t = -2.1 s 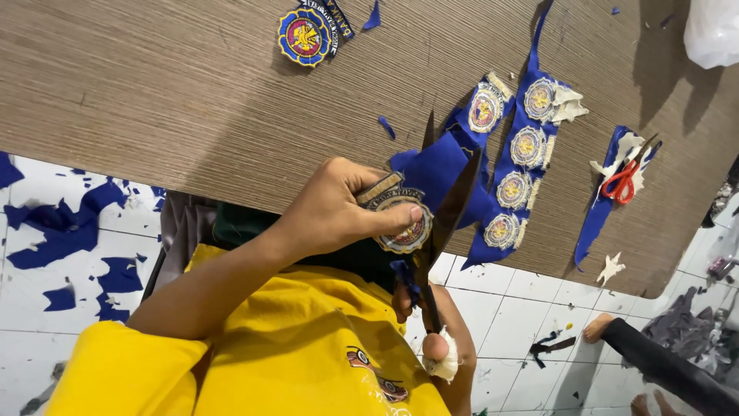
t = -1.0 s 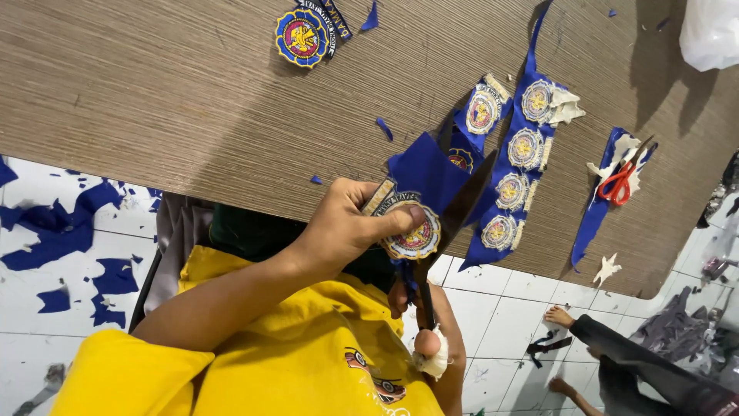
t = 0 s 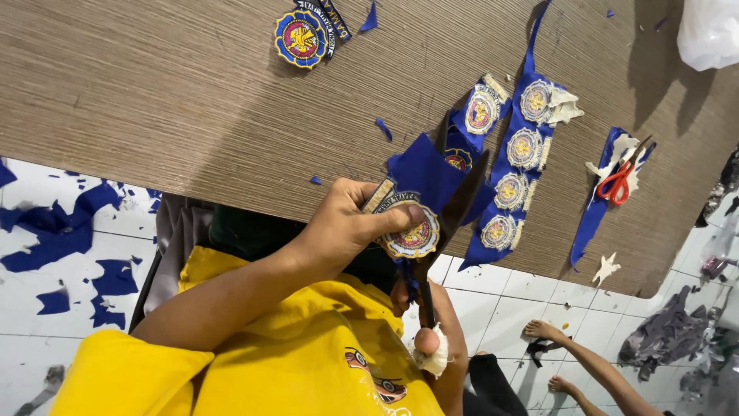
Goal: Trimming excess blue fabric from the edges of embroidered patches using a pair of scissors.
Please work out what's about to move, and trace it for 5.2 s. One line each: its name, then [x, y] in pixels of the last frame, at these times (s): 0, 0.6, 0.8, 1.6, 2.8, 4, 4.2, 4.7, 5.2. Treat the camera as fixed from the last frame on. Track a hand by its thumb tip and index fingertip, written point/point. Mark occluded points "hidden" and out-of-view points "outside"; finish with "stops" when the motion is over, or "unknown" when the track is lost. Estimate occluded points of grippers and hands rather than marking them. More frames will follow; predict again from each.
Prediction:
embroidered patch with blue fabric edge: [406, 225] [401, 212] [393, 192] [384, 176] [392, 190] [395, 197] [395, 195] [395, 194] [393, 187]
left hand: [419, 213]/[410, 223] [419, 227]/[411, 210] [410, 212]/[396, 179] [395, 185]/[389, 164] [402, 203]/[397, 182] [406, 208]/[398, 188] [406, 209]/[402, 186] [405, 209]/[401, 190] [401, 203]/[387, 201]
right hand: [433, 341]/[400, 305] [431, 324]/[405, 308] [425, 319]/[401, 310] [437, 343]/[396, 319] [432, 341]/[397, 315] [428, 328]/[397, 313] [431, 331]/[398, 313] [431, 328]/[400, 315] [430, 335]/[405, 318]

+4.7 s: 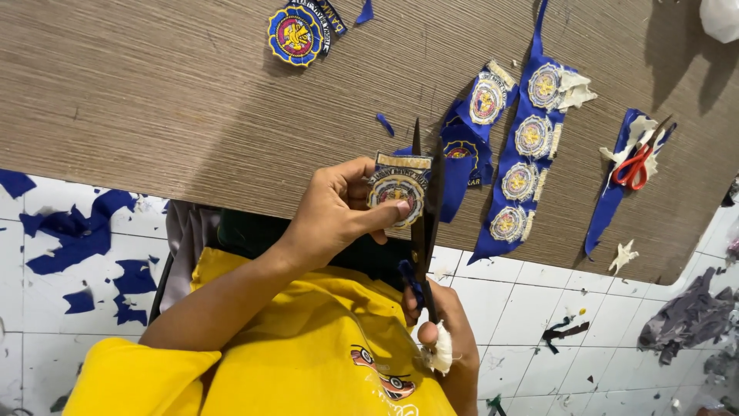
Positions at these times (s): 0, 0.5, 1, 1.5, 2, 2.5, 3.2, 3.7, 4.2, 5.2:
embroidered patch with blue fabric edge: [397, 193] [394, 186] [396, 182] [402, 197] [393, 194] [400, 194] [404, 198] [404, 200] [407, 204] [407, 205]
left hand: [408, 207]/[403, 188] [403, 203]/[388, 200] [403, 192]/[390, 166] [408, 203]/[394, 182] [400, 195]/[400, 177] [402, 195]/[395, 189] [407, 198]/[394, 192] [407, 196]/[400, 188] [403, 203]/[394, 200] [411, 202]/[392, 207]
right hand: [437, 329]/[407, 313] [436, 335]/[413, 316] [435, 331]/[410, 310] [436, 332]/[406, 309] [424, 344]/[404, 306] [424, 329]/[401, 305] [425, 330]/[401, 302] [426, 330]/[401, 300] [422, 337]/[394, 299] [430, 331]/[398, 300]

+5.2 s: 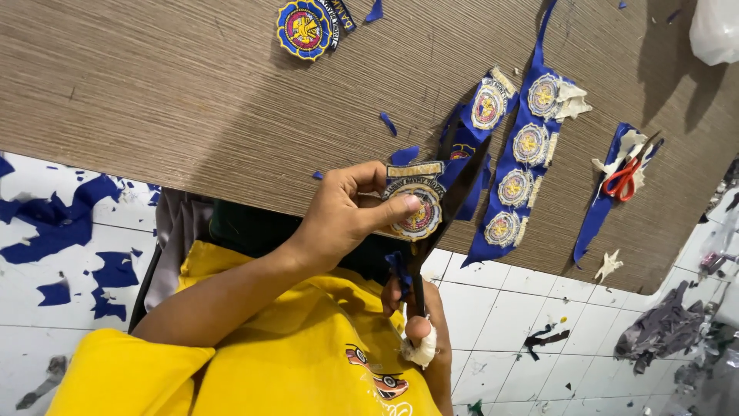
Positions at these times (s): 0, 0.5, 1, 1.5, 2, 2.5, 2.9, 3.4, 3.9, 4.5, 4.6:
embroidered patch with blue fabric edge: [412, 205] [410, 202] [411, 198] [413, 210] [409, 202] [409, 210] [424, 209] [415, 198] [414, 213] [417, 223] [419, 225]
left hand: [416, 201]/[396, 205] [414, 200]/[388, 204] [415, 197]/[387, 202] [413, 184]/[417, 167] [413, 197]/[416, 172] [414, 182]/[409, 175] [419, 203]/[410, 192] [404, 205]/[418, 175] [419, 208]/[419, 197] [425, 217]/[413, 213] [426, 217]/[411, 215]
right hand: [429, 330]/[395, 300] [423, 326]/[399, 300] [420, 322]/[402, 299] [419, 328]/[397, 301] [406, 322]/[392, 299] [423, 333]/[389, 306] [415, 323]/[391, 295] [388, 293]/[402, 276] [429, 331]/[391, 303] [427, 327]/[396, 296] [429, 327]/[395, 296]

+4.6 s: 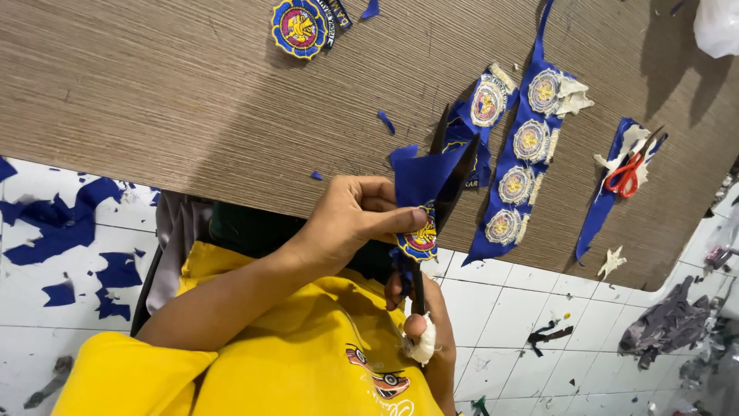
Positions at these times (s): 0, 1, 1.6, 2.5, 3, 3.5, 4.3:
large black tailor's scissors: [417, 254] [423, 256] [425, 253] [404, 259] [405, 258] [399, 286] [413, 296]
embroidered patch with blue fabric edge: [417, 225] [426, 229] [425, 225] [386, 193] [380, 194] [338, 171] [355, 177]
left hand: [424, 217]/[409, 215] [425, 217]/[413, 220] [419, 217]/[433, 199] [400, 189]/[395, 201] [393, 188]/[387, 199] [352, 155]/[347, 154] [372, 164]/[361, 179]
right hand: [428, 328]/[394, 296] [428, 330]/[397, 294] [429, 323]/[403, 293] [419, 338]/[382, 309] [427, 344]/[383, 318] [440, 356]/[404, 348] [457, 360]/[414, 357]

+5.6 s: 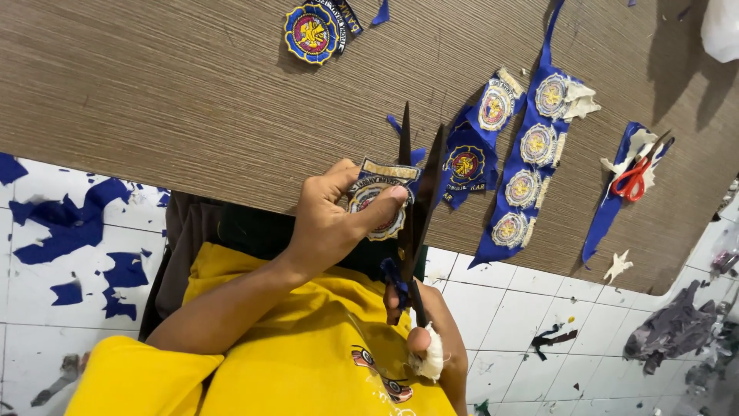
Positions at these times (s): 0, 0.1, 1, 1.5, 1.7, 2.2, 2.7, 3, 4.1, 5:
embroidered patch with blue fabric edge: [381, 202] [381, 202] [381, 198] [377, 197] [376, 195] [374, 194] [375, 193] [381, 204] [388, 201] [392, 236]
left hand: [399, 191]/[372, 211] [399, 191]/[387, 200] [401, 192]/[397, 192] [402, 195]/[391, 202] [399, 196]/[384, 205] [389, 197]/[370, 205] [388, 191]/[367, 201] [400, 199]/[375, 207] [402, 196]/[406, 165] [404, 201]/[397, 199]
right hand: [428, 340]/[390, 311] [431, 339]/[386, 310] [427, 333]/[402, 312] [428, 329]/[402, 313] [424, 328]/[403, 314] [422, 326]/[403, 311] [419, 319]/[403, 312] [431, 333]/[398, 310] [433, 330]/[389, 304] [432, 314]/[397, 290]

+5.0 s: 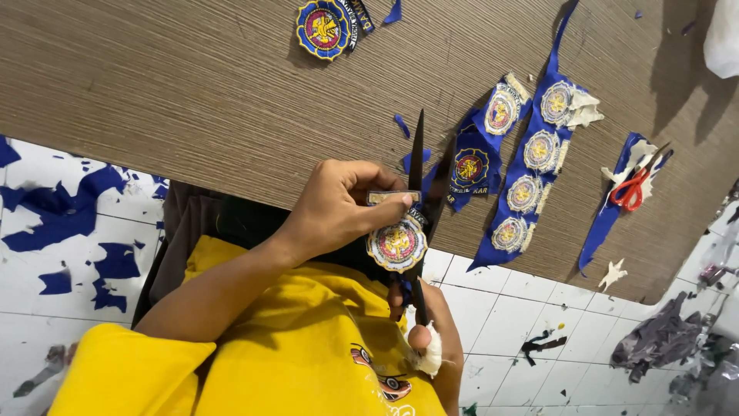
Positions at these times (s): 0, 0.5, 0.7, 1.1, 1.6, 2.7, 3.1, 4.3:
large black tailor's scissors: [417, 254] [413, 252] [415, 255] [416, 252] [414, 252] [449, 228] [526, 204] [476, 235]
embroidered patch with blue fabric edge: [396, 236] [392, 235] [393, 238] [395, 236] [392, 234] [384, 213] [400, 230] [387, 201]
left hand: [410, 201]/[402, 200] [409, 201]/[403, 203] [409, 205]/[408, 198] [408, 205]/[414, 196] [406, 205]/[412, 197] [406, 204]/[411, 189] [426, 236]/[435, 181] [411, 228]/[398, 157]
right hand: [434, 315]/[397, 290] [427, 331]/[393, 305] [423, 329]/[395, 303] [423, 364]/[390, 328] [425, 325]/[391, 300] [427, 290]/[413, 280] [441, 242]/[446, 251] [442, 324]/[427, 282]

